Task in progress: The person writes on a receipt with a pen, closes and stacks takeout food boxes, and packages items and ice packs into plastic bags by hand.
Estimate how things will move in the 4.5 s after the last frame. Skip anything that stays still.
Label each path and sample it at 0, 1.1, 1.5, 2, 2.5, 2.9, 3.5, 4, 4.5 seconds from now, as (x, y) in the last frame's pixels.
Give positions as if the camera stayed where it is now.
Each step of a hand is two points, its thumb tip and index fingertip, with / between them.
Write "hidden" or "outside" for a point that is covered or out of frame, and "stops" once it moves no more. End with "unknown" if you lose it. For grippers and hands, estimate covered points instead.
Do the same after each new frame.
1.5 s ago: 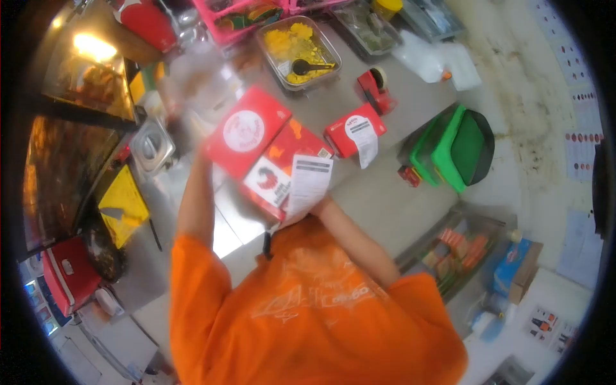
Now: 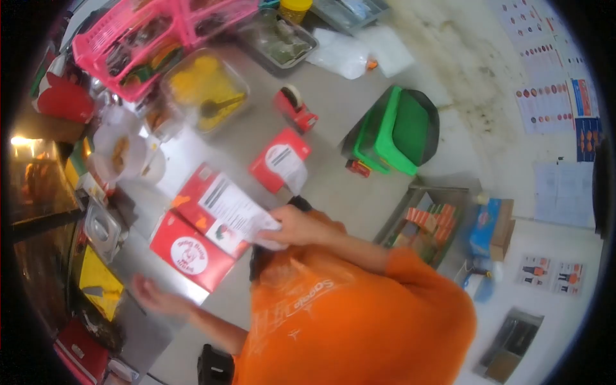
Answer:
clear plastic bag: (339, 52) (353, 50) (356, 73) (371, 118) (373, 122) (376, 157) (386, 198) (390, 196) (407, 210)
left hand: (146, 282)/(138, 276) (377, 81)/(372, 82) (348, 78)/(340, 84) (355, 111)/(349, 110) (359, 120)/(323, 112) (382, 183)/(363, 162) (390, 215)/(384, 216) (365, 243)/(356, 245) (366, 255)/(361, 251)
right hand: (263, 238)/(267, 228) (364, 58)/(367, 59) (380, 91)/(375, 88) (366, 111)/(358, 111) (368, 102)/(358, 86) (379, 115)/(374, 117) (384, 207)/(386, 210) (397, 146)/(404, 142) (433, 169)/(437, 166)

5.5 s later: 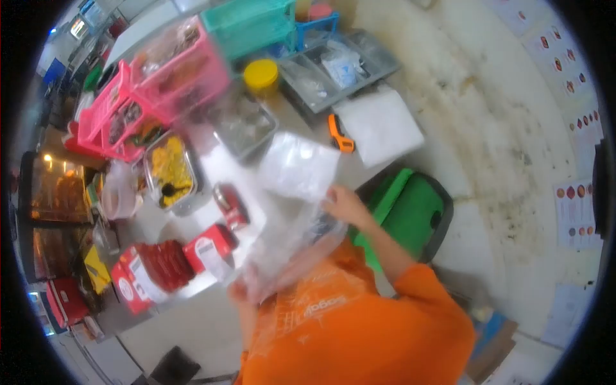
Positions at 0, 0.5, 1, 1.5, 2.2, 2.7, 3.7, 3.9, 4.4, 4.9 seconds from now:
small red takeout box with receipt: (210, 249) (210, 249) (210, 249) (199, 257) (255, 202) (282, 236) (250, 211) (260, 210) (271, 203) (272, 188)
clear plastic bag: (289, 248) (276, 210) (267, 224) (253, 243) (261, 237) (280, 233) (257, 214) (272, 206) (275, 205) (273, 189)
left hand: (239, 282)/(245, 262) (248, 231)/(251, 225) (241, 235)/(253, 230) (204, 264)/(208, 268) (241, 235)/(239, 230) (256, 242)/(250, 239) (242, 225)/(232, 208) (240, 254)/(215, 225) (284, 206)/(271, 194) (282, 182)/(274, 175)
right hand: (318, 206)/(321, 201) (294, 69)/(298, 62) (277, 235)/(273, 231) (212, 265)/(191, 248) (260, 205)/(241, 184) (269, 231)/(269, 226) (275, 215)/(270, 206) (297, 192)/(288, 175) (276, 204)/(268, 192) (307, 99)/(303, 99)

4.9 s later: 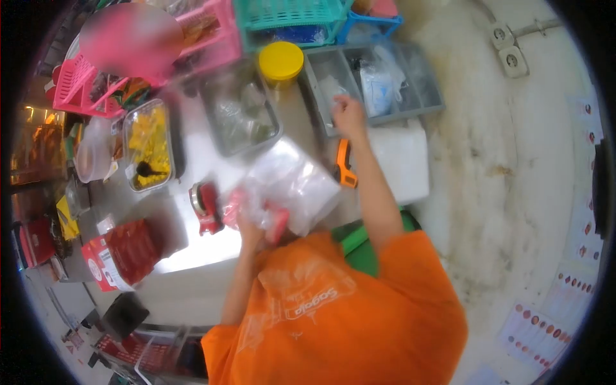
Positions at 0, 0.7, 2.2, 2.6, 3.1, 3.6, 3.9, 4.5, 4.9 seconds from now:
small red takeout box with receipt: (256, 215) (265, 220) (257, 227) (250, 235) (239, 235) (245, 228) (251, 224) stops
clear plastic bag: (257, 207) (255, 211) (257, 217) (268, 222) (246, 218) (244, 221) stops
left hand: (268, 210)/(262, 197) (257, 201)/(259, 203) (267, 222)/(266, 214) (269, 231)/(256, 218) (249, 224)/(240, 218) (249, 218)/(255, 215) (245, 222)/(248, 213) stops
right hand: (328, 119)/(322, 115) (340, 108)/(338, 106) (281, 227)/(284, 219) (258, 209)/(255, 205) (253, 230)/(248, 225) (254, 239)/(252, 236) (257, 233)/(255, 229) (256, 222)/(258, 224) (257, 222)/(259, 222)

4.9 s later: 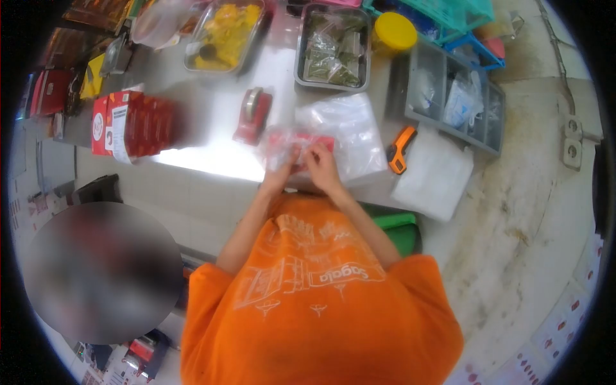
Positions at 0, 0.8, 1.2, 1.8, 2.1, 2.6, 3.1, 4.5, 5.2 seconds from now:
small red takeout box with receipt: (302, 153) (300, 155) (256, 231) (205, 325) hidden hidden hidden (206, 358) (206, 358)
clear plastic bag: (291, 151) (298, 160) (237, 231) (203, 329) hidden hidden hidden (204, 359) (204, 359)
large clear plastic bag: (433, 173) (433, 173) (433, 173) (433, 173) (433, 173) (433, 173) (431, 169) (162, 252) (181, 263)
red tape dispenser: (253, 116) (253, 116) (253, 116) (253, 116) (253, 116) (253, 116) (253, 116) (253, 116) (253, 100)
left hand: (295, 150)/(297, 145) (296, 169)/(299, 153) (236, 212)/(245, 210) (200, 337)/(198, 335) (184, 310)/(186, 308) (247, 213)/(248, 207) (246, 208)/(246, 205) (139, 279)/(136, 258) (198, 271)/(197, 256)
right hand: (305, 153)/(305, 155) (304, 159)/(305, 160) (249, 231)/(251, 230) (204, 250)/(205, 244) (254, 227)/(259, 223) (430, 175)/(435, 166) (450, 152)/(451, 157) (261, 146)/(274, 148) (216, 122)/(220, 108)

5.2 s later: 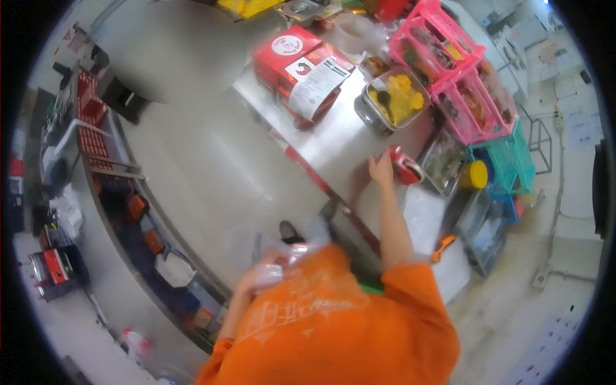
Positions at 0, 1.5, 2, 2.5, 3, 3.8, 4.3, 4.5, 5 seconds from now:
large clear plastic bag: (274, 252) (279, 219) (281, 226) (296, 231) (302, 246) (396, 207) (378, 184) (366, 184) (389, 191)
red tape dispenser: (404, 166) (413, 138) stops
left hand: (292, 271)/(284, 254) (271, 232)/(266, 241) (202, 227)/(202, 227) (200, 240)/(198, 230) (249, 276)/(251, 270) (333, 197)/(357, 162) (358, 162)/(355, 144) (380, 165)/(369, 153) (356, 195)/(377, 175)
right hand: (368, 157)/(376, 150) (287, 231)/(284, 231) (348, 229)/(356, 225) (377, 216)/(375, 208) (364, 247)/(358, 243) (444, 215)/(432, 216) (379, 204)/(384, 201) (382, 209)/(388, 203) (399, 202)/(401, 196)

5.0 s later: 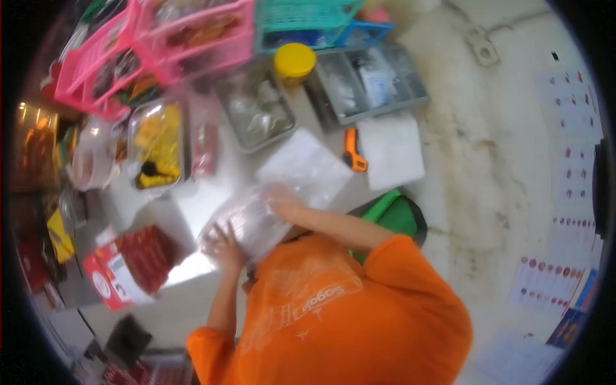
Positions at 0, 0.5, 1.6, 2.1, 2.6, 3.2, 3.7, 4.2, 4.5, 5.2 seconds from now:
large clear plastic bag: (248, 219) (256, 212) (260, 211) (265, 208) (261, 210) (255, 213) (251, 213) (256, 205) (255, 208) (274, 184)
white packet with blue print: (375, 83) (378, 76) (362, 95) (363, 84) (368, 80) stops
plastic bag of small white packets: hidden (371, 37) (371, 37) (371, 37) (371, 37) (360, 42) (360, 42) (356, 59) (350, 74) (345, 122)
left hand: (241, 252)/(228, 222) (249, 229)/(227, 212) (261, 230)/(259, 229) (256, 222)/(256, 220) (258, 226)/(257, 224) (257, 233)/(256, 231) (261, 233)/(263, 235) (261, 217)/(259, 214) (256, 224)/(255, 218) (342, 148)/(335, 137)
right hand: (266, 209)/(264, 197) (371, 90)/(386, 81) (348, 41)/(350, 38) (375, 93)/(381, 81) (373, 94)/(374, 89) (345, 40)/(347, 32) (342, 39)/(344, 35) (349, 84)/(349, 78) (346, 45)/(355, 44) (345, 128)/(338, 128)

